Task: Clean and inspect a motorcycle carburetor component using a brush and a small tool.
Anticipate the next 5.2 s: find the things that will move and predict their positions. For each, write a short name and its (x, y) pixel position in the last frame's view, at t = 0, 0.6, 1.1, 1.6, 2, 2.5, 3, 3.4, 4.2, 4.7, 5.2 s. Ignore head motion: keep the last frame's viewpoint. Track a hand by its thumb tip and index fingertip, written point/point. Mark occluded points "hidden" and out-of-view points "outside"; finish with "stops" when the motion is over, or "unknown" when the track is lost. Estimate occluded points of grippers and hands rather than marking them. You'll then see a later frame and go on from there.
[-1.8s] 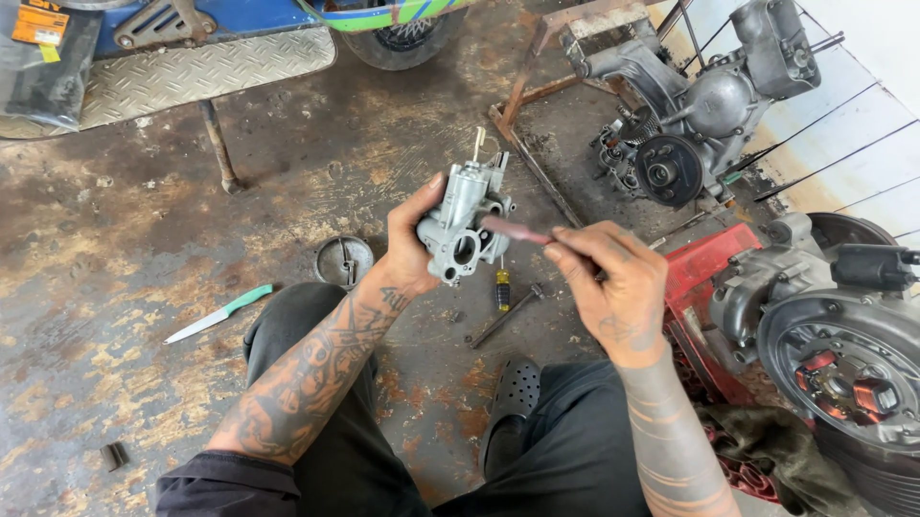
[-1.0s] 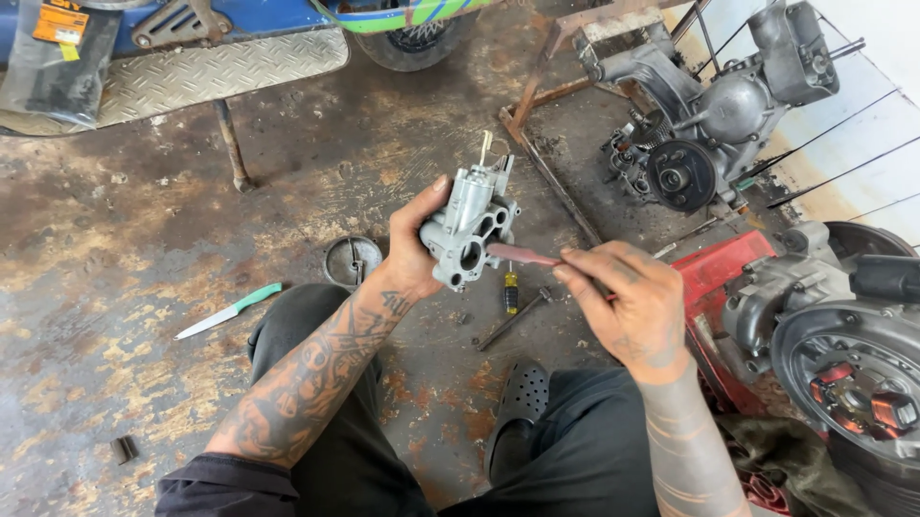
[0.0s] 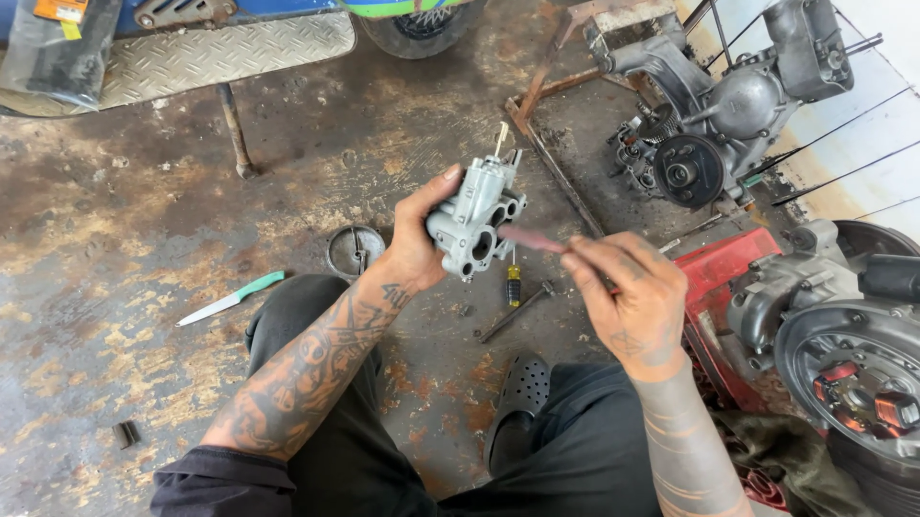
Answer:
silver carburetor: (477, 217) (480, 232) (473, 219) (464, 221) (463, 222) (459, 224) (464, 228) (467, 232) (474, 234) (477, 236) (466, 232)
red toothbrush: (565, 248) (591, 251) (564, 236) (558, 256) (579, 240) (572, 247) (560, 265) (567, 247) (582, 245) (586, 246) (608, 252)
left hand: (462, 162)/(476, 193) (453, 167)/(475, 204) (435, 175)/(479, 190) (430, 173)/(497, 184) (425, 171)/(489, 182) (426, 172)/(497, 189) (443, 182)/(510, 208) (446, 180)/(516, 211) (452, 177)/(492, 211) (466, 230)/(486, 188) (459, 254)/(466, 190)
right hand: (572, 250)/(567, 244) (595, 254)/(594, 254) (570, 238)/(561, 241) (564, 259)/(570, 252) (580, 244)/(586, 240) (575, 250)/(580, 247) (566, 265)/(569, 263) (575, 251)/(577, 247) (589, 245)/(590, 243) (591, 249)/(593, 253) (620, 257)/(617, 262)

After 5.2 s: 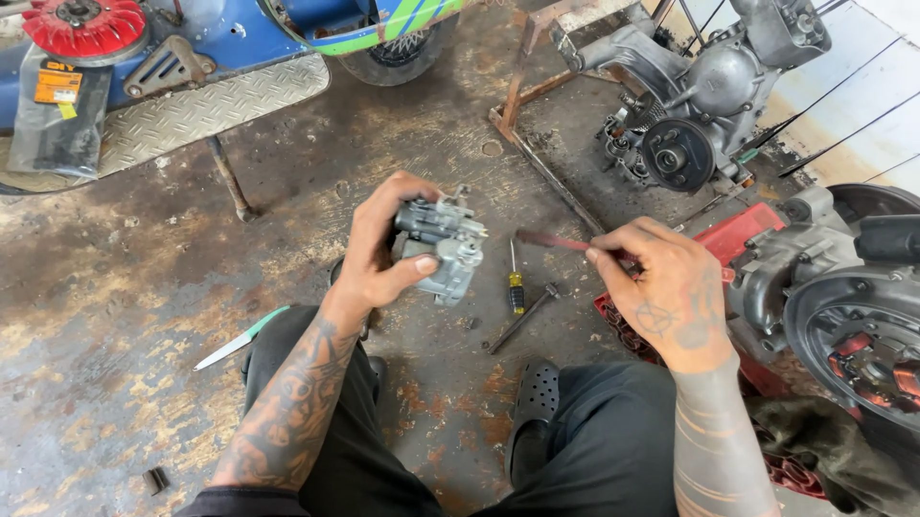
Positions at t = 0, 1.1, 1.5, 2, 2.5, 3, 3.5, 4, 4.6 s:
silver carburetor: (443, 244) (452, 264) (467, 293) (459, 291) (440, 288) (431, 255) (435, 274) (450, 274) (462, 270)
red toothbrush: (586, 247) (592, 231) (559, 278) (551, 276) (541, 271) (545, 272) (542, 260) (516, 291) (547, 247)
left hand: (436, 267)/(439, 203) (460, 301)/(439, 230) (474, 330)/(462, 275) (457, 330)/(448, 263) (398, 287)/(439, 228) (397, 237)/(429, 202) (402, 245)/(451, 214) (423, 236)/(466, 226) (452, 239)/(463, 223)
right hand: (599, 251)/(597, 256) (602, 229)/(603, 231) (554, 284)/(558, 279) (549, 279)/(552, 275) (542, 278)/(541, 270) (554, 276)/(548, 275) (550, 263)/(548, 259) (519, 287)/(519, 280) (552, 245)/(551, 239)

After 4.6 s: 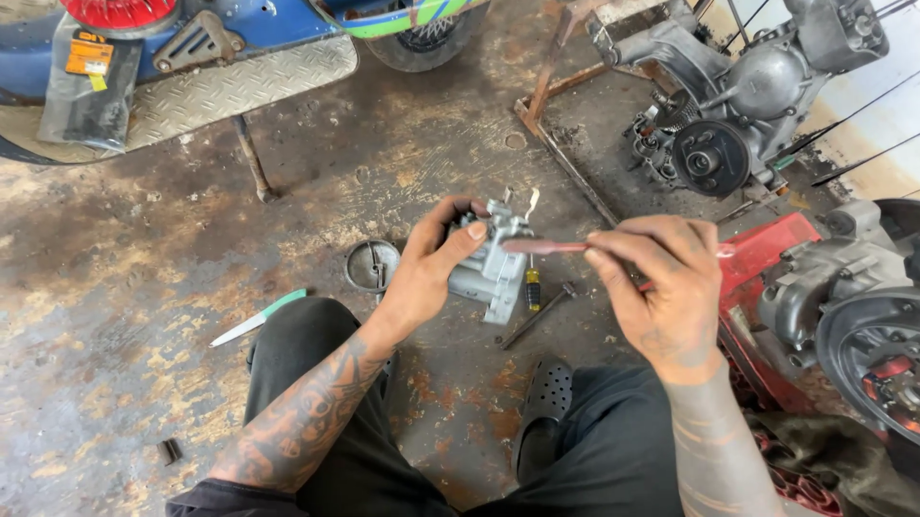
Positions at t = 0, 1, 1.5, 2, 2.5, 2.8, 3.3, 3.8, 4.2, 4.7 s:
silver carburetor: (492, 264) (487, 251) (497, 260) (487, 250) (486, 248) (476, 257) (469, 253) (478, 265) (468, 238) (464, 234)
red toothbrush: (584, 247) (566, 260) (543, 274) (561, 267) (551, 273) (554, 258) (537, 276) (552, 268) (562, 243) (563, 237)
left hand: (486, 232)/(495, 217) (501, 227)/(477, 205) (504, 238)/(484, 219) (493, 227)/(473, 206) (475, 216)/(475, 208) (466, 213)/(481, 217) (465, 194)/(478, 226) (476, 208)/(492, 232) (443, 190)/(463, 213) (439, 188)/(474, 214)
right hand: (589, 245)/(589, 239) (570, 256)/(572, 250) (544, 268)/(543, 264) (561, 265)/(562, 260) (544, 277)/(547, 267) (554, 256)/(551, 249) (534, 280)/(533, 272) (550, 265)/(550, 262) (562, 248)/(562, 243) (562, 245)/(564, 239)

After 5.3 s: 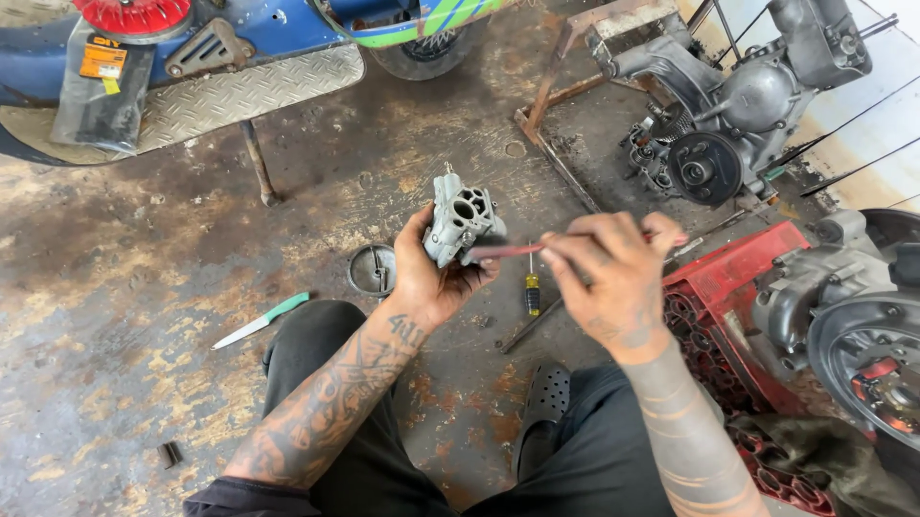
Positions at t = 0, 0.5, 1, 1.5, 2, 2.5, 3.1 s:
silver carburetor: (463, 223) (479, 225) (488, 230) (489, 242) (488, 241) (523, 289) (531, 318)
red toothbrush: (543, 247) (556, 244) (577, 231) (591, 229) (627, 203) (644, 241) (702, 327)
left hand: (431, 199)/(463, 215) (445, 196)/(479, 222) (460, 200)/(487, 226) (467, 208)/(493, 238) (471, 205)/(493, 239) (521, 267)/(530, 246) (546, 352)/(529, 263)
right hand: (542, 243)/(545, 242) (557, 240)/(562, 248) (580, 228)/(582, 228) (590, 229)/(591, 227) (627, 211)/(630, 205) (646, 252)/(647, 243) (702, 334)/(707, 331)

